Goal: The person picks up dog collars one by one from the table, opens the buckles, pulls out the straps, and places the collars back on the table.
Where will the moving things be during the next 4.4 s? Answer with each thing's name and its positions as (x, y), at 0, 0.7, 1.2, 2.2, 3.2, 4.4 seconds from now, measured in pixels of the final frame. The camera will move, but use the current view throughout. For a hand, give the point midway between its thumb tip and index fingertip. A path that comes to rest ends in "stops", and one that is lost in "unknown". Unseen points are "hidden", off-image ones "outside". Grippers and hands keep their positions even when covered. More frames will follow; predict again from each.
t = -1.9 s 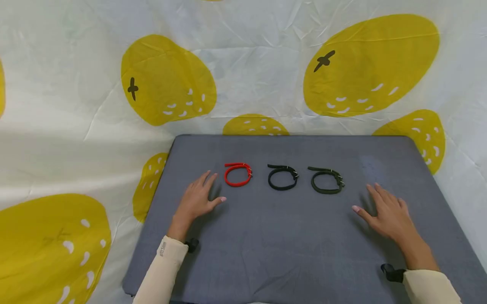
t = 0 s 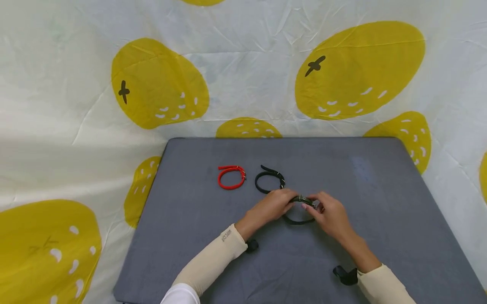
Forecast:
olive green dog collar: (300, 209) (285, 223) (284, 220) (282, 219) (280, 221) (282, 225)
left hand: (303, 203) (295, 219) (292, 217) (296, 224) (294, 225) (289, 225)
right hand: (311, 205) (298, 223) (302, 219) (302, 221) (305, 224) (309, 220)

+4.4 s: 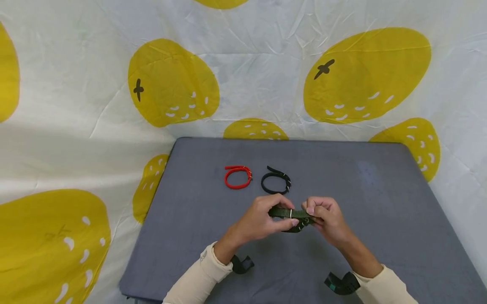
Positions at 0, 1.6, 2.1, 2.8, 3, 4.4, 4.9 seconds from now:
olive green dog collar: (293, 219) (286, 210) stops
left hand: (300, 219) (291, 210) (290, 214) (288, 213) (288, 213) (287, 210) (289, 214)
right hand: (319, 216) (304, 204) (298, 213) (296, 217) (297, 217) (299, 211) (301, 209)

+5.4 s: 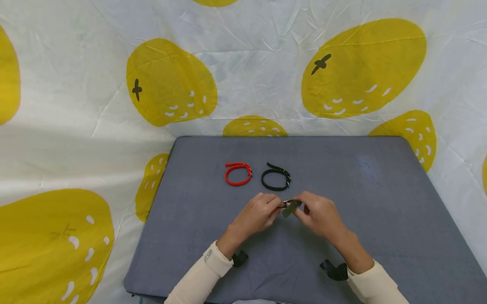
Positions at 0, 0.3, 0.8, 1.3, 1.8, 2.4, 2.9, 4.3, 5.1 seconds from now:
olive green dog collar: (288, 206) (284, 207) (284, 207) (284, 207) (285, 207) (287, 207) (289, 210) (291, 221) (288, 220)
left hand: (287, 210) (290, 209) (290, 204) (297, 211) (301, 212) (301, 210) (295, 209) (298, 223) (299, 223)
right hand: (297, 206) (303, 207) (305, 210) (302, 212) (305, 212) (311, 212) (315, 214) (314, 223) (305, 223)

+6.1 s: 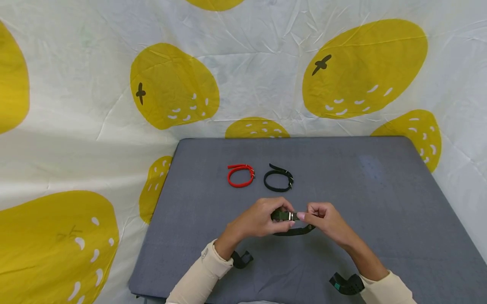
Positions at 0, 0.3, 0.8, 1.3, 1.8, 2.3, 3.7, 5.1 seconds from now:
olive green dog collar: (292, 222) (293, 221) (293, 218) (292, 215) (292, 218) (297, 210) (300, 206) (298, 244)
left hand: (298, 221) (297, 220) (295, 217) (292, 212) (284, 207) (281, 210) (241, 201) unknown
right hand: (315, 220) (316, 219) (317, 217) (317, 216) (320, 214) (328, 207) (353, 194) (372, 247)

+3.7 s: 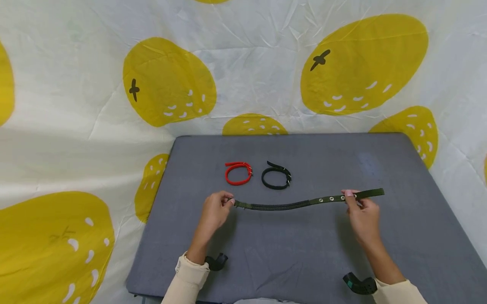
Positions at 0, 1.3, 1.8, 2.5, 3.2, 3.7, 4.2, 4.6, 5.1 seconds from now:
olive green dog collar: (298, 204) (296, 242) stops
black dog collar: (276, 177) (276, 177) (276, 177) (276, 177) (276, 177) (279, 179) (278, 183) (281, 191) (282, 188)
right hand: (351, 192) (370, 245) (369, 250) (371, 242) (311, 195) (292, 177) (292, 179) (294, 184) (297, 183)

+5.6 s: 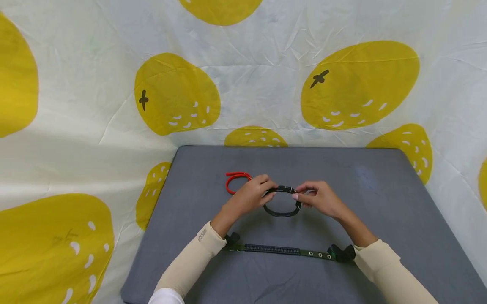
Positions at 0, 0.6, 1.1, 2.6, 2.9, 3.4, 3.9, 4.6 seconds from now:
black dog collar: (282, 200) (284, 210) (285, 214) (287, 213) stops
left hand: (282, 193) (291, 207) (294, 213) (295, 218) stops
right hand: (299, 195) (298, 212) (300, 215) (303, 216) (302, 221) (308, 220) stops

